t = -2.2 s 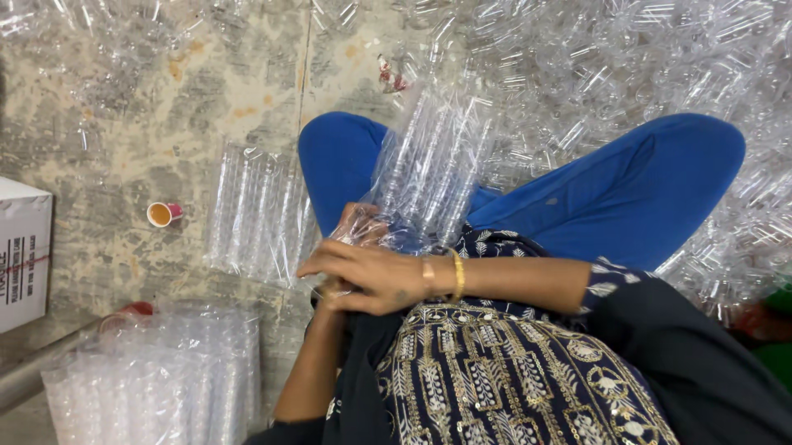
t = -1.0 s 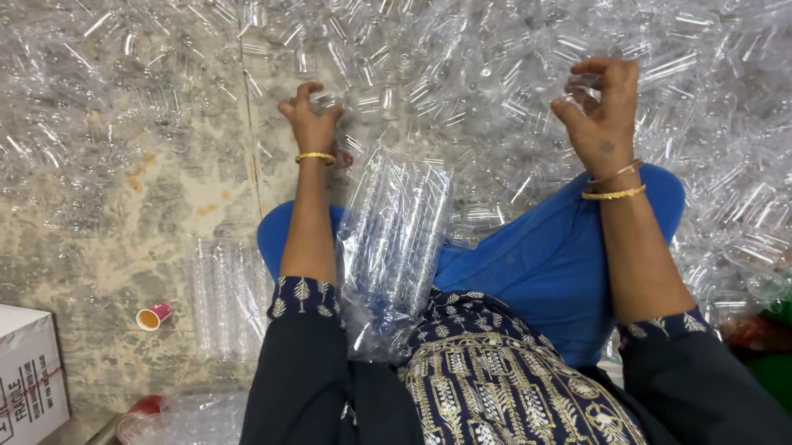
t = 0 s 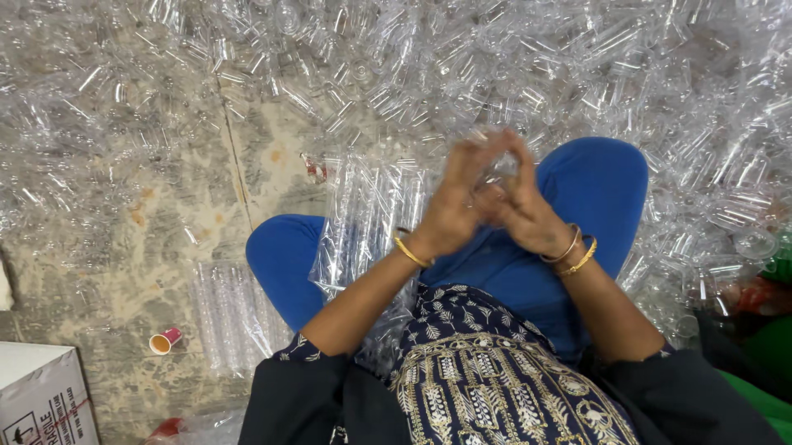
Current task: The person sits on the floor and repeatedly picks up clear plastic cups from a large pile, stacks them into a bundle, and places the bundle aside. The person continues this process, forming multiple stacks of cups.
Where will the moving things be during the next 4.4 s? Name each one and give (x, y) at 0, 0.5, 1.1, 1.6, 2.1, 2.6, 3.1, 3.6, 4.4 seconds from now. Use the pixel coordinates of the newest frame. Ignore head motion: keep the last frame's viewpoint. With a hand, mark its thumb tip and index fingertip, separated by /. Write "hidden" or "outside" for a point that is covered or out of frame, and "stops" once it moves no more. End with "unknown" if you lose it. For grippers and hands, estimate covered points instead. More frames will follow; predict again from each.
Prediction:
stack of clear plastic cups: (495, 167) (550, 133) (526, 132) (498, 112) (565, 112) (559, 117) (561, 110) (558, 115) (549, 114)
left hand: (496, 183)/(489, 132) (447, 124)/(469, 94) (450, 61)/(461, 12) (500, 101)/(482, 38) (475, 79)/(475, 31) (446, 48)/(436, 9) (427, 82)/(427, 45) (401, 46)/(408, 23) (486, 82)/(440, 24)
right hand: (494, 202)/(505, 141) (553, 133)/(540, 114) (534, 127)/(522, 114) (501, 132)/(499, 116) (607, 96)/(552, 99) (604, 93)/(548, 93) (599, 94)/(545, 93) (598, 90)/(546, 91) (589, 90)/(534, 88)

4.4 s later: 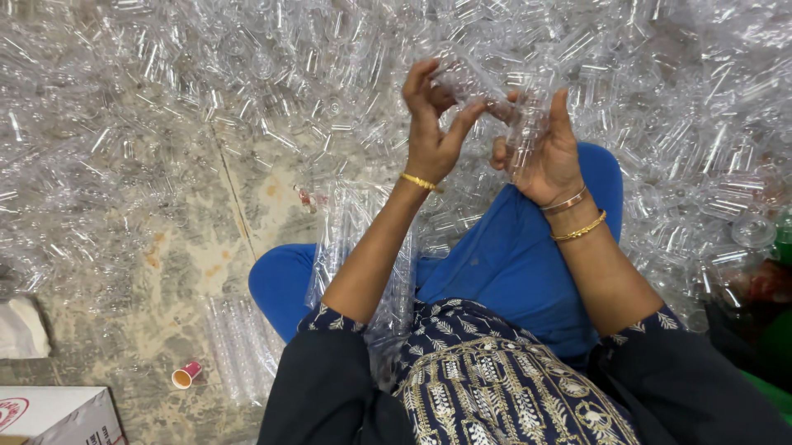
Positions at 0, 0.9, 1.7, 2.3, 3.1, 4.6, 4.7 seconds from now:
clear plastic bag of stacked cups: (365, 253) (365, 253) (379, 229) (364, 248) (374, 243) (293, 337) (274, 353)
stack of clear plastic cups: (530, 121) (388, 186) (347, 329) (323, 285) hidden hidden hidden
left hand: (463, 98)/(411, 50) (335, 217)/(285, 160) (332, 363)/(310, 327) (324, 357)/(301, 343) (328, 259)/(287, 260) (204, 430)/(176, 415) outside
right hand: (565, 93)/(511, 98) (453, 215)/(452, 174) (385, 282)/(370, 284) (344, 360)/(314, 381) (347, 393)/(317, 414) (310, 298)/(290, 274) (302, 295)/(286, 277)

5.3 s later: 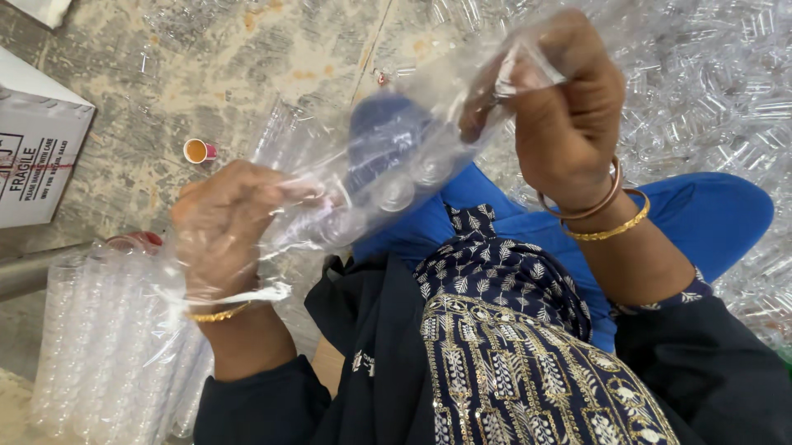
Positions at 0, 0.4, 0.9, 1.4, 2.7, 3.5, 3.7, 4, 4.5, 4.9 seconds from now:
clear plastic bag of stacked cups: (377, 179) (391, 263) (424, 272) (414, 238) (298, 177) (290, 175) (293, 183) (295, 194) (269, 180) (86, 297)
clear plastic bag of stacked cups: (291, 142) (291, 142) (291, 142) (291, 142) hidden hidden hidden (322, 234) (312, 219) (170, 343)
left hand: (250, 193)/(284, 194) (241, 304)/(243, 293) (359, 275)/(351, 258) (335, 259)/(322, 221) (326, 224)/(339, 218) (284, 228)/(263, 239) (279, 221)/(252, 235) (278, 226)/(280, 222) (282, 224)/(229, 231) (96, 369)/(16, 365)
right hand: (525, 90)/(509, 86) (566, 185)/(561, 196) (501, 252)/(507, 264) (477, 239)/(474, 211) (299, 207)/(254, 180) (312, 159)/(315, 97) (320, 168)/(314, 112) (315, 173)/(316, 121) (323, 149)/(324, 101) (203, 200)/(178, 132)

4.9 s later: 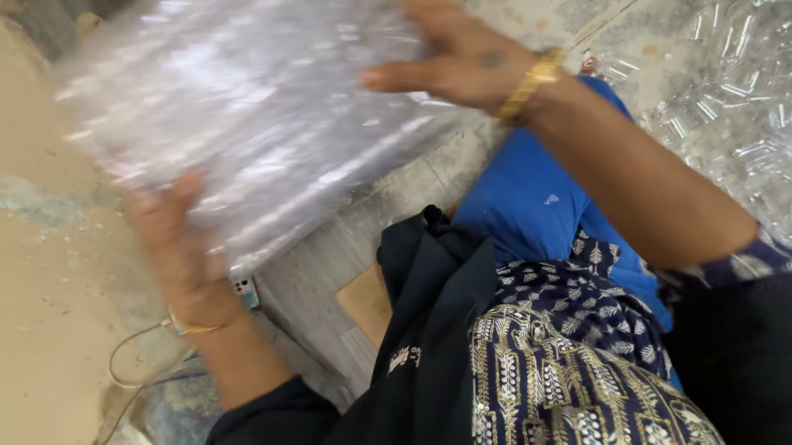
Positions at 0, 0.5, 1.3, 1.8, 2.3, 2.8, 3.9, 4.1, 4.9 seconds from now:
clear plastic bag of stacked cups: (260, 117) (209, 176) (208, 160) (246, 157) (246, 157) (246, 157) (246, 157) hidden hidden
clear plastic bag of stacked cups: (309, 204) (268, 240) hidden hidden hidden hidden hidden hidden hidden
stack of clear plastic cups: hidden hidden hidden hidden hidden hidden (676, 289) (657, 313) (659, 325)
left hand: (201, 182)/(136, 137) (111, 231)/(117, 229) (115, 201)/(55, 178) (449, 115)/(446, 83) (658, 24)/outside (626, 152)/(655, 120) (638, 277)/(698, 260) (640, 300)/(714, 300) (663, 293)/(729, 319)
right hand: (382, 86)/(383, 4) (249, 175)/(237, 98) (267, 198)/(250, 112) (553, 197)/(567, 154) outside outside (664, 304)/(722, 300) (625, 314)/(659, 294) (628, 326)/(658, 312)

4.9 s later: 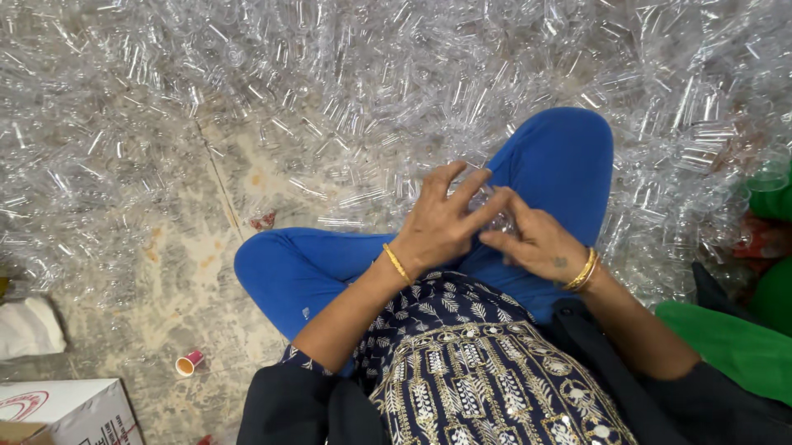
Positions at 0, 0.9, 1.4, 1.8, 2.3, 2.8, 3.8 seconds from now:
stack of clear plastic cups: (495, 213) (514, 207) (545, 192) (562, 183) (532, 180) (534, 181) (436, 185)
left hand: (464, 203)/(488, 175) (475, 190)/(490, 151) (445, 101)/(442, 64) (445, 97)/(430, 51) (459, 154)/(441, 88) (424, 105)/(378, 46) (387, 167)/(368, 97)
right hand: (492, 235)/(497, 193) (533, 194)/(503, 174) (574, 178)/(523, 174) (596, 166)/(537, 162) (566, 157)/(510, 159) (570, 156)/(513, 160) (478, 228)/(483, 190)

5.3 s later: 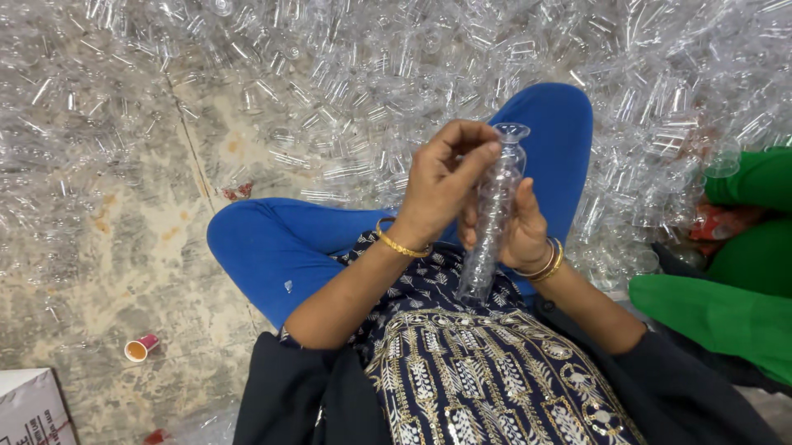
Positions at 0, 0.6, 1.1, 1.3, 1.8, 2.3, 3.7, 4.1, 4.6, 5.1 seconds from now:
stack of clear plastic cups: (493, 216) (473, 230) (457, 226) (452, 227) (392, 223) (345, 170) (358, 161) (406, 128) (609, 206) (628, 209)
empty clear plastic bag: hidden hidden hidden hidden hidden (588, 303) (698, 218) (529, 191) (532, 152) (610, 143)
left hand: (475, 159)/(477, 148) (488, 164)/(498, 131) (389, 248)/(402, 203) (391, 241)/(397, 202) (387, 223)/(380, 191) (381, 224)/(371, 196) (428, 244)/(418, 201) (473, 233)/(467, 217) (487, 236)/(479, 193) (516, 237)/(507, 186)
right hand: (535, 181)/(477, 183) (502, 213)/(450, 216) (539, 223)/(525, 199) (531, 250)/(548, 255) (572, 324)/(605, 296) (569, 302)/(582, 290) (650, 242)/(667, 250) (482, 269)/(499, 243) (568, 215)/(563, 120) (569, 217)/(597, 170)

